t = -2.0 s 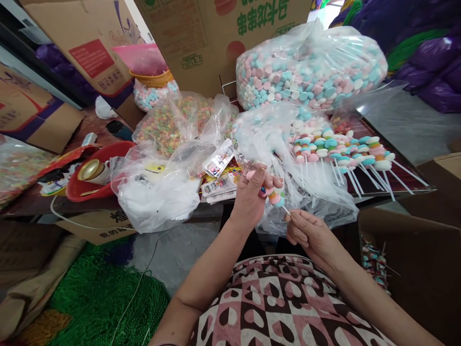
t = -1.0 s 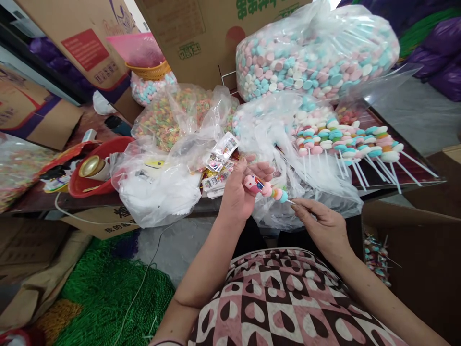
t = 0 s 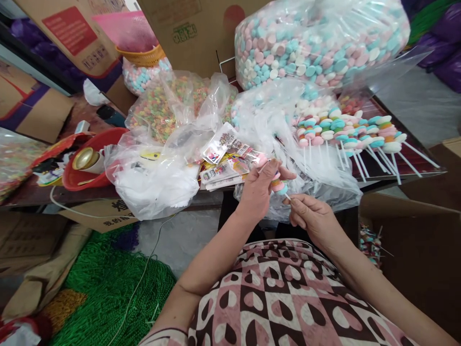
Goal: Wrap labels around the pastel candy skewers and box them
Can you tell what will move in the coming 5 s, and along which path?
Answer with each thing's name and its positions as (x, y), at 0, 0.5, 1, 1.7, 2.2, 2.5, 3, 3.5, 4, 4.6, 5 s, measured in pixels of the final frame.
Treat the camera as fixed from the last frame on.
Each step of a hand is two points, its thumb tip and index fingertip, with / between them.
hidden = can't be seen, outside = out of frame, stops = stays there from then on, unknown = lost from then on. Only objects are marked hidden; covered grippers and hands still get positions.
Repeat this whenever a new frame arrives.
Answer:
pastel candy skewer: (274, 180) (274, 180) (275, 179) (266, 169) (262, 163) (261, 161) (258, 161) (261, 169) (259, 171) (267, 173) (262, 169)
clear printed candy wrapper: (246, 154) (246, 162) (251, 153) (235, 142) (228, 128) (232, 131) (233, 138) (238, 146) (239, 153) (252, 146) (247, 156)
left hand: (277, 158)/(281, 164) (267, 150)/(273, 160) (284, 156)/(288, 165) (268, 151)/(278, 157) (242, 129)/(252, 128) (256, 140)/(264, 141) (253, 139)/(263, 146) (236, 135)/(246, 127) (249, 141)/(255, 146) (266, 150)/(272, 162) (257, 148)/(265, 149)
right hand: (290, 199)/(285, 203) (296, 198)/(289, 200) (294, 202)/(285, 200) (287, 188)/(274, 194) (291, 189)/(278, 190) (285, 190)/(271, 191) (283, 188)/(274, 197) (287, 196)/(284, 203) (280, 193)/(276, 195) (277, 188)/(274, 197) (282, 187)/(277, 193)

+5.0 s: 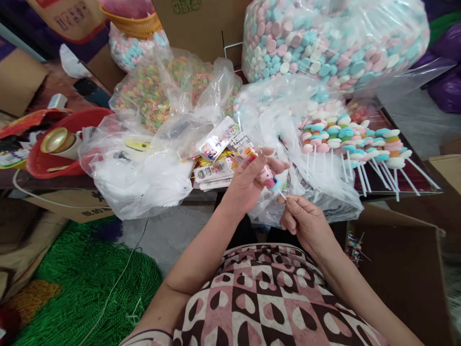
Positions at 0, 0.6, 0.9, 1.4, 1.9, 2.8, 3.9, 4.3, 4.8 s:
pastel candy skewer: (266, 176) (264, 170) (261, 168) (267, 163) (284, 168) (279, 196) (276, 164) (272, 165) (279, 167)
clear printed candy wrapper: (252, 161) (255, 160) (253, 159) (264, 159) (279, 157) (278, 192) (275, 162) (271, 164) (279, 166)
left hand: (267, 153)/(274, 154) (274, 163)/(278, 155) (276, 161)/(279, 165) (293, 180)/(295, 175) (279, 168)/(278, 158) (279, 166)/(277, 164) (293, 188)/(290, 179) (286, 186)/(286, 184) (284, 189)/(286, 195)
right hand: (286, 196)/(278, 201) (291, 194)/(286, 197) (287, 195)/(281, 200) (288, 196)/(284, 203) (298, 198)/(288, 204) (273, 203)/(272, 213) (295, 195)/(286, 201) (288, 204)/(277, 203) (288, 195)/(283, 192)

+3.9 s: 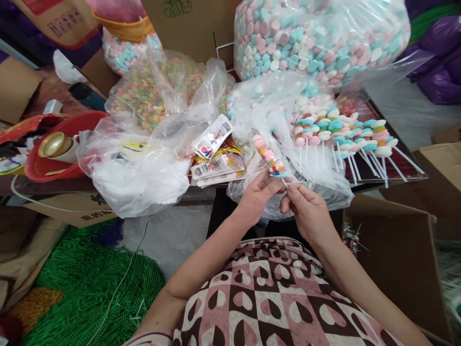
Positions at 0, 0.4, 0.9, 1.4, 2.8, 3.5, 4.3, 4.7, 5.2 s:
pastel candy skewer: (269, 157) (265, 158) (272, 159) (281, 168) (271, 155) (264, 161) (262, 165) (258, 165) (256, 169)
clear printed candy wrapper: (267, 155) (264, 157) (272, 158) (282, 165) (269, 151) (263, 159) (261, 163) (257, 162) (255, 168)
left hand: (285, 178)/(283, 170) (279, 177)/(280, 175) (277, 180)/(280, 185) (277, 178)/(269, 173) (269, 175)/(270, 170) (269, 184)/(271, 184) (268, 173)/(265, 176) (279, 168)/(277, 167) (240, 147)/(252, 146)
right hand: (287, 185)/(280, 192) (281, 193)/(271, 194) (281, 185)/(276, 182) (278, 187)/(275, 192) (273, 189)/(273, 192) (274, 185)/(274, 188) (276, 188)/(271, 190) (272, 192)/(267, 194) (276, 194)/(272, 189)

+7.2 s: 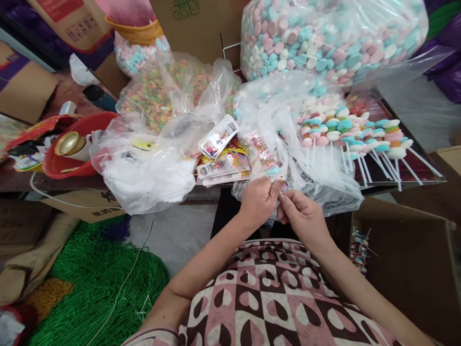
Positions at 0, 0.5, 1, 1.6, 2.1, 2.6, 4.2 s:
pastel candy skewer: (268, 163) (264, 168) (261, 165) (280, 172) (223, 152) (198, 150) (237, 153)
clear printed candy wrapper: (267, 161) (263, 166) (261, 163) (284, 169) (223, 150) (197, 148) (237, 150)
left hand: (282, 180)/(273, 197) (272, 166)/(279, 169) (279, 176)/(279, 191) (276, 186)/(275, 188) (225, 165)/(230, 173) (203, 160)/(213, 168) (239, 162)/(244, 177)
right hand: (278, 195)/(277, 202) (276, 197)/(274, 202) (293, 196)/(290, 199) (268, 173)/(270, 163) (233, 155)/(232, 151) (233, 146)/(235, 149) (246, 170)/(245, 171)

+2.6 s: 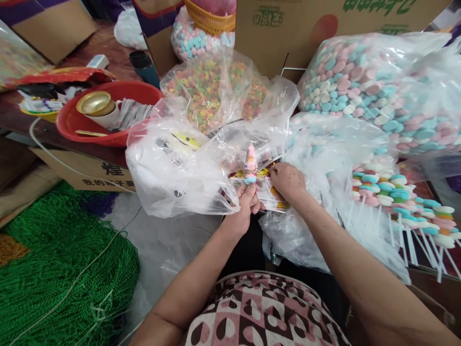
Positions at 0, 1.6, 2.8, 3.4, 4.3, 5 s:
pastel candy skewer: (251, 165) (302, 188) (318, 196) (340, 255) (373, 273) hidden
clear printed candy wrapper: (251, 163) (304, 185) (321, 193) (339, 259) (373, 273) hidden
gold twist tie: hidden (299, 203) (302, 213) (351, 230) hidden hidden
left hand: (257, 180)/(258, 189) (304, 200)/(298, 215) unknown
right hand: (273, 168)/(271, 171) (304, 209)/(296, 208) (308, 215)/(303, 218) (351, 223)/(346, 230) (360, 262)/(352, 258) unknown

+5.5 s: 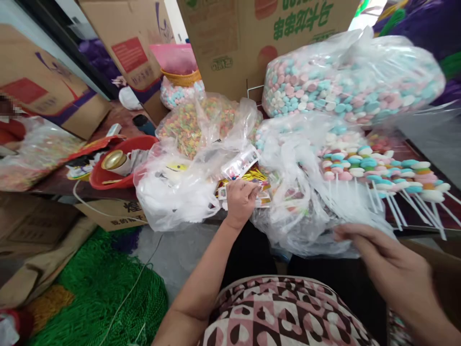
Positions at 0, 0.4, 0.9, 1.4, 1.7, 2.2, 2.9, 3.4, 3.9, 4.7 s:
clear printed candy wrapper: (256, 187) (289, 203) (298, 209) (298, 208) (297, 211) (311, 215) (279, 206) (270, 202) (269, 215) (272, 223)
pastel candy skewer: hidden hidden hidden hidden hidden (344, 156) (333, 164) (338, 163) (354, 180) (325, 212)
left hand: (259, 184)/(257, 185) (292, 205)/(288, 191) (290, 200)/(281, 211) (293, 202)/(288, 209) (289, 196)/(276, 212) (292, 198)/(285, 213) (278, 189)/(277, 191) (268, 184)/(265, 186) (265, 182)/(262, 186) (275, 196)/(275, 199)

